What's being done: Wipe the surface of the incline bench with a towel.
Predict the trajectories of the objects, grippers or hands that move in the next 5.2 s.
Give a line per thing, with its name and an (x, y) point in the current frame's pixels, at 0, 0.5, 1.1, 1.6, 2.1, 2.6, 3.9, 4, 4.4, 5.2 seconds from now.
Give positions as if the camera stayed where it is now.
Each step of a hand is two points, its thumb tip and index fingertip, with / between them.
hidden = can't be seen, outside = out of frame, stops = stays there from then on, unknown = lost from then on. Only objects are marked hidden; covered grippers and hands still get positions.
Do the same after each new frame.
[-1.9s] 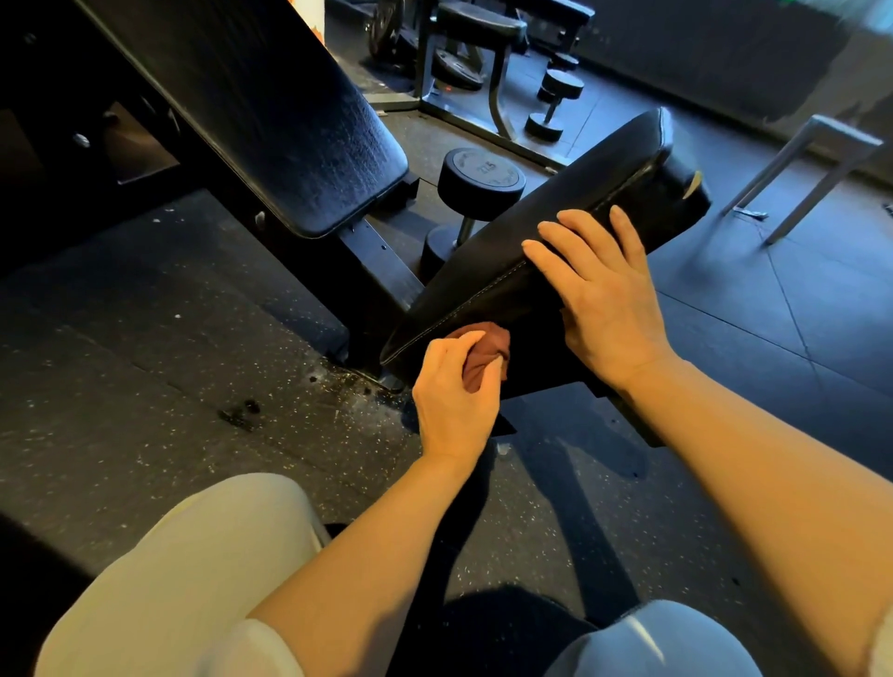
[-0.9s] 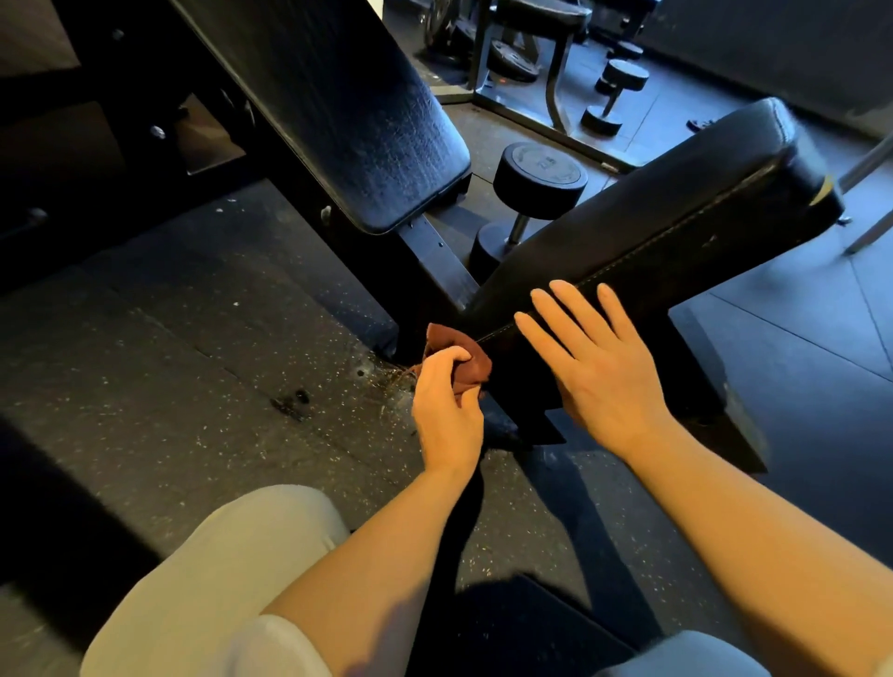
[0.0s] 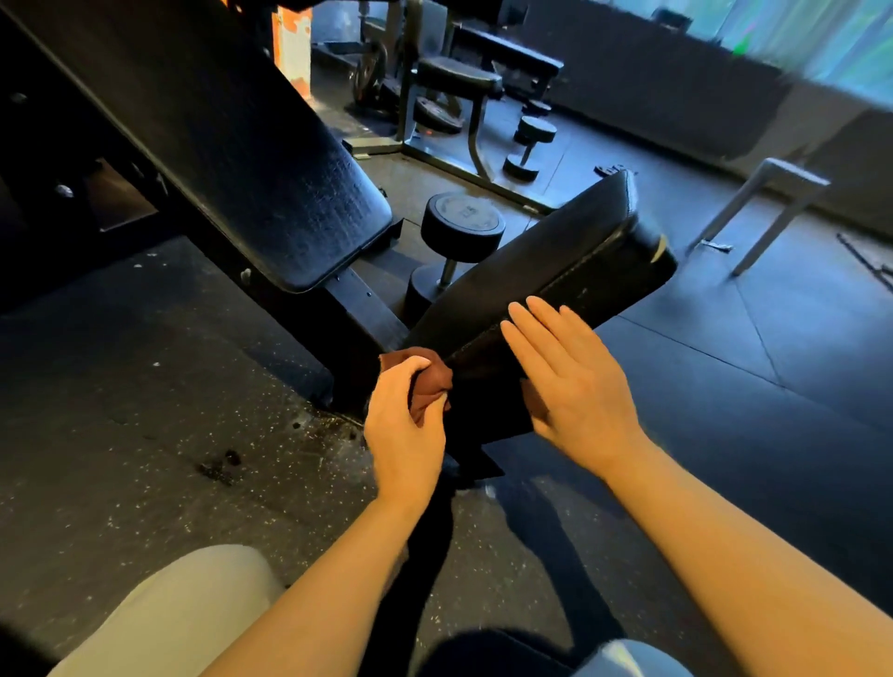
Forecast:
reddish-brown towel: (423, 380) (565, 289) (557, 310) (372, 287) (218, 267) (245, 300) (226, 257) (225, 263) (214, 275) (230, 311)
left hand: (439, 395)/(430, 363) (581, 311)/(578, 270) (551, 353)/(559, 302) (458, 356)/(464, 323) (232, 274)/(208, 256) (261, 305)/(246, 288) (240, 253)/(216, 232) (238, 259)/(218, 234) (210, 267)/(183, 239) (242, 300)/(197, 282)
right hand: (536, 380)/(511, 320) (661, 280)/(641, 233) (652, 286)/(642, 234) (485, 278)/(468, 233) (282, 267)/(261, 228) (299, 271)/(263, 236) (281, 276)/(268, 254) (280, 276)/(268, 254) (284, 275)/(273, 255) (277, 273)/(269, 245)

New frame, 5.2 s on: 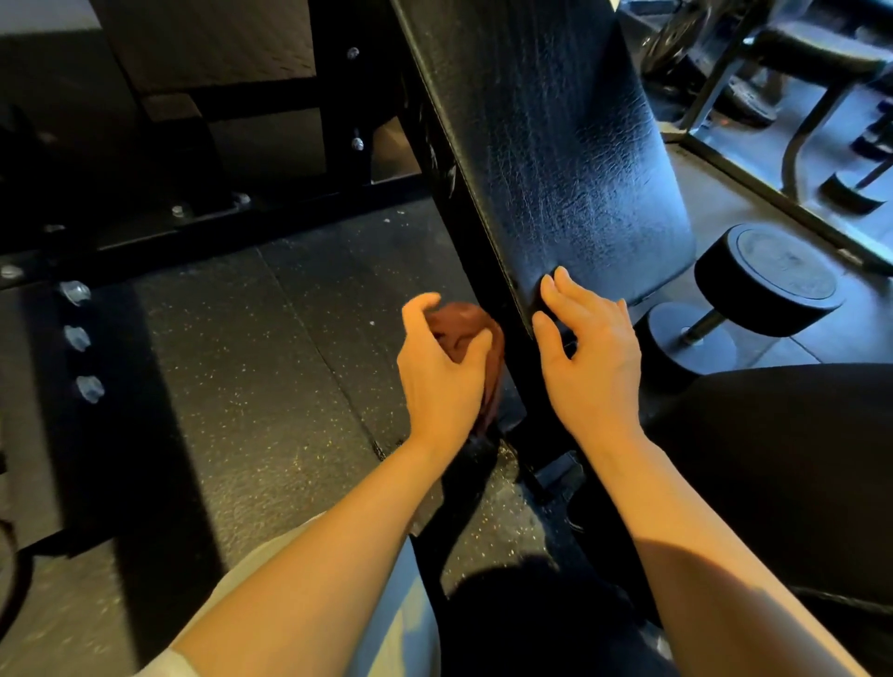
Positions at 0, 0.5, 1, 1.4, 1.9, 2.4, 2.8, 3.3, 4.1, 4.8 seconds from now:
reddish-brown towel: (467, 342) (477, 336) (502, 383) (486, 357) (432, 219) (432, 175) (446, 195) (443, 245) (420, 173) (411, 203)
left hand: (485, 333)/(447, 298) (487, 316)/(472, 300) (504, 371)/(494, 346) (485, 332)/(470, 316) (426, 199)/(413, 183) (441, 179)/(427, 137) (459, 206)/(446, 172) (462, 240)/(452, 207) (438, 181)/(424, 146) (415, 185)/(387, 155)
right hand: (538, 317)/(540, 276) (539, 315)/(539, 277) (539, 314)/(539, 277) (539, 314)/(539, 278) (502, 213)/(501, 178) (473, 128)/(466, 82) (482, 121)/(480, 87) (484, 124)/(481, 92) (480, 123)/(483, 95) (477, 119)/(480, 95)

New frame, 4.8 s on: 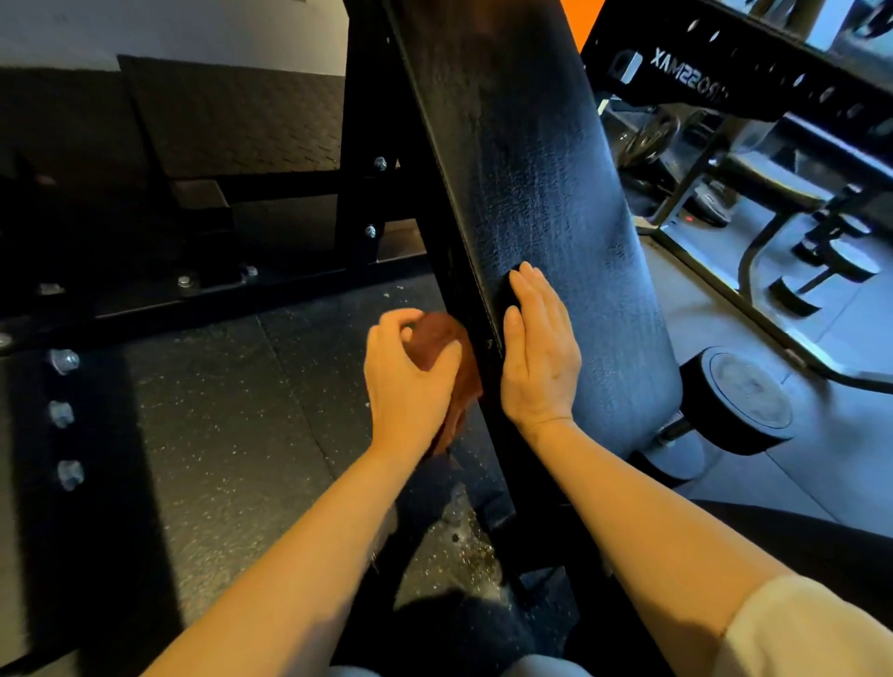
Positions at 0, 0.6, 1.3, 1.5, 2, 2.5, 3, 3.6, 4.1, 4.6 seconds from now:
reddish-brown towel: (446, 363) (458, 326) (450, 355) (477, 383) (477, 427) (464, 437) (465, 396) (477, 381) (453, 356) (438, 321)
left hand: (452, 346)/(429, 318) (479, 333)/(468, 306) (465, 340)/(457, 322) (480, 377)/(473, 355) (484, 408)/(482, 377) (452, 396)/(448, 378) (470, 390)/(457, 361) (498, 392)/(485, 361) (473, 367)/(469, 344) (436, 298)/(430, 283)
right hand: (515, 304)/(515, 272) (514, 305)/(516, 275) (524, 310)/(520, 277) (524, 309)/(519, 278) (522, 306)/(516, 277) (522, 306)/(514, 278) (520, 307)/(516, 276) (547, 330)/(520, 280) (543, 325)/(517, 273) (483, 205)/(474, 173)

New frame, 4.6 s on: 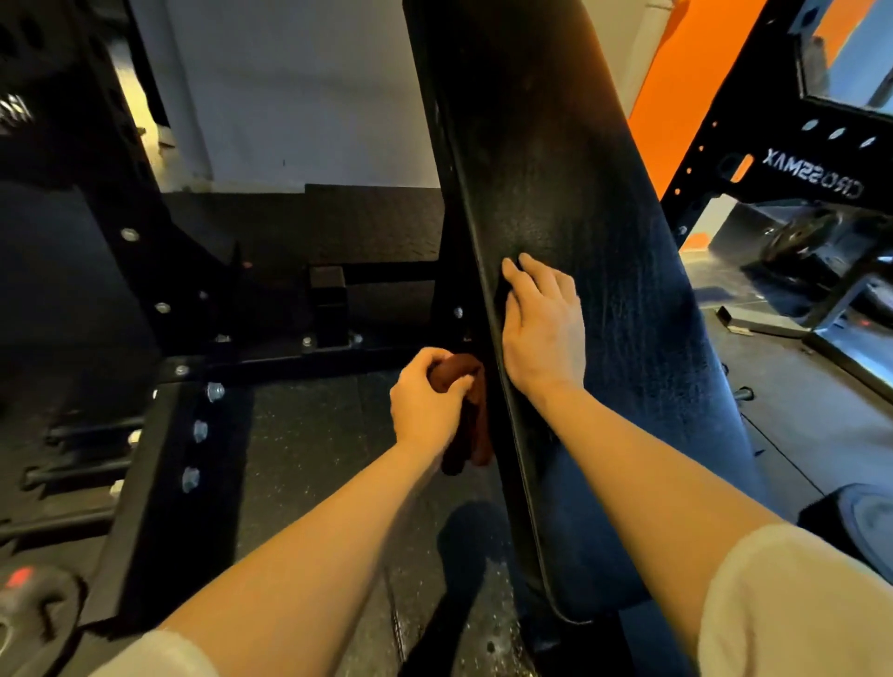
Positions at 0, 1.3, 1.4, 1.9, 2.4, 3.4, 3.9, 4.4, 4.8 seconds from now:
reddish-brown towel: (466, 394) (453, 286) (453, 259) (449, 250) (454, 228) (433, 264) (427, 199) (433, 179) (435, 182)
left hand: (467, 372)/(462, 358) (461, 282)/(455, 264) (468, 263)/(462, 239) (462, 252)/(456, 228) (470, 230)/(457, 203) (431, 254)/(418, 233) (426, 185)/(421, 168) (437, 166)/(430, 148) (442, 176)/(434, 156)
right hand: (515, 294)/(513, 266) (500, 233)/(500, 211) (501, 237)/(503, 213) (503, 237)/(504, 213) (504, 239)/(504, 213) (498, 240)/(500, 218) (464, 145)/(469, 108) stops

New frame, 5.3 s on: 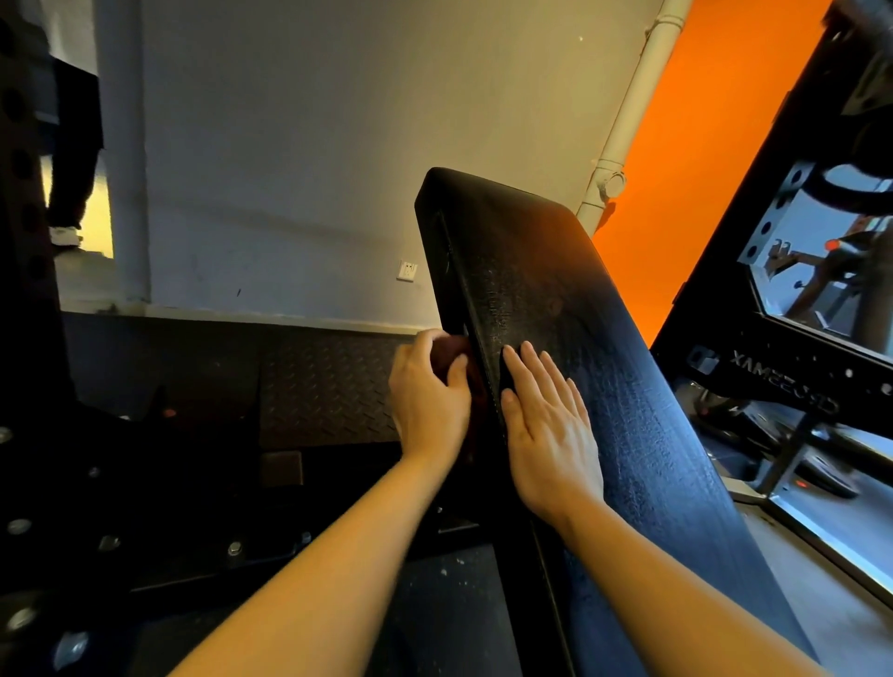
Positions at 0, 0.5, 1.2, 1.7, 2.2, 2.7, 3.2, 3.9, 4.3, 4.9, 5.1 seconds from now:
reddish-brown towel: (452, 359) (451, 355) (449, 348) (439, 311) (432, 317) (437, 308) (440, 356) (437, 340) (421, 278) (435, 313) (444, 347)
left hand: (462, 354)/(450, 333) (464, 351)/(451, 328) (460, 351)/(457, 328) (453, 309)/(446, 292) (446, 314)/(438, 298) (451, 308)/(441, 288) (455, 353)/(457, 329) (445, 347)/(452, 325) (410, 271)/(391, 245) (443, 313)/(431, 276) (452, 351)/(443, 310)
right hand: (506, 386)/(507, 340) (505, 389)/(505, 341) (487, 322)/(486, 288) stops

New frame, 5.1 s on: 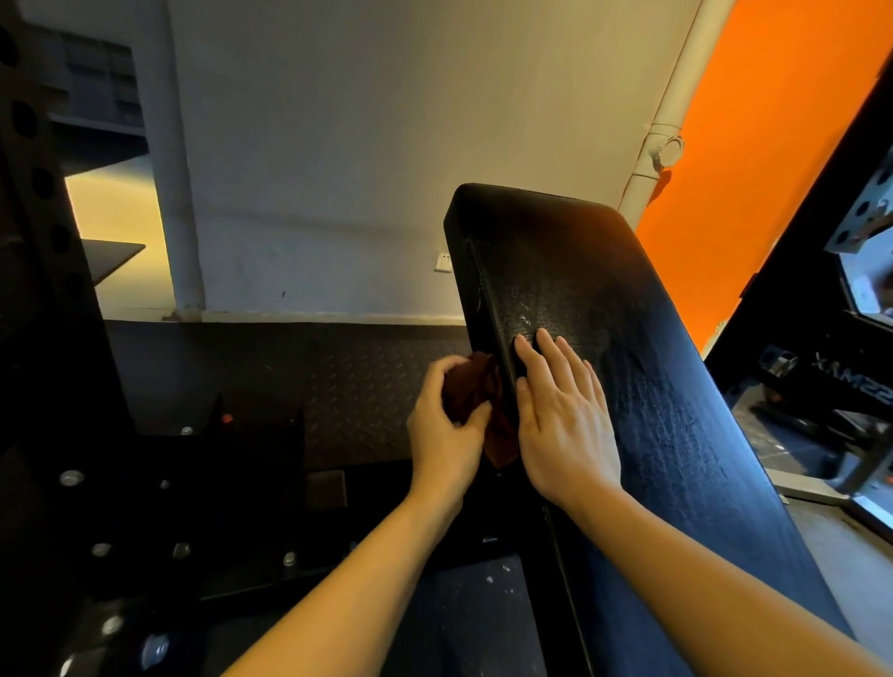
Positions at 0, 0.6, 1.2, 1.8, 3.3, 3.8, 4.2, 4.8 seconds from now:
reddish-brown towel: (479, 398) (432, 340) (462, 324) (457, 271) (439, 199) (451, 268) (441, 203) (472, 286)
left hand: (487, 401)/(476, 358) (433, 335)/(409, 312) (477, 320)/(471, 289) (470, 269)/(463, 247) (443, 195)/(442, 172) (465, 273)/(467, 237) (462, 207)/(461, 179) (478, 281)/(468, 257)
right hand: (520, 373)/(520, 330) (524, 372)/(519, 331) (516, 289)/(523, 255) (515, 287)/(522, 254) (511, 279)/(513, 238) (511, 281)/(513, 241) (510, 282)/(512, 241) (520, 363)/(527, 313)

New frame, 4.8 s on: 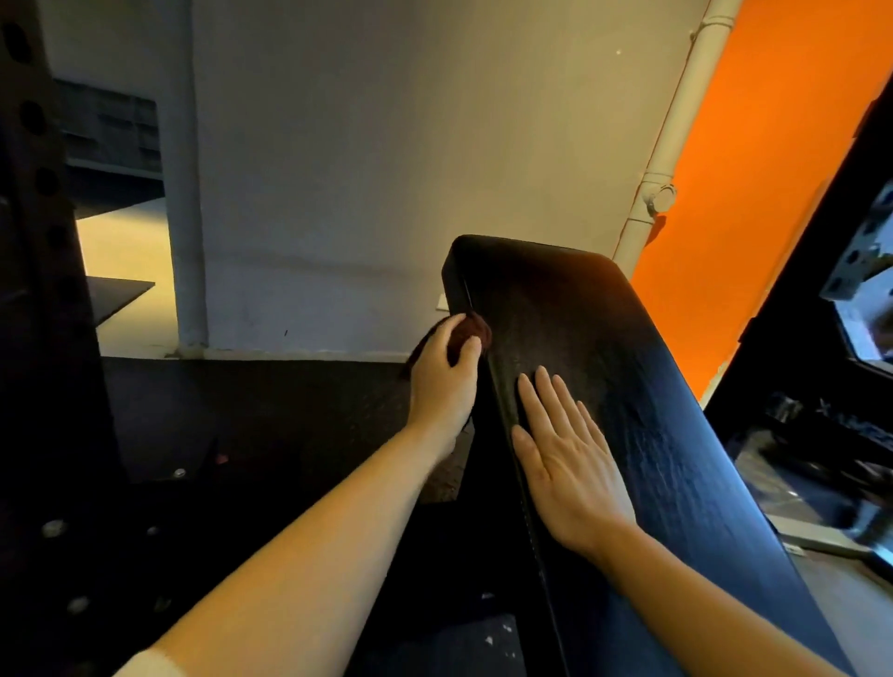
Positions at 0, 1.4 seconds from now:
reddish-brown towel: (467, 336) (475, 503)
left hand: (473, 333)/(464, 308) (488, 493)/(480, 462)
right hand: (515, 418)/(522, 365) (523, 451)/(530, 397)

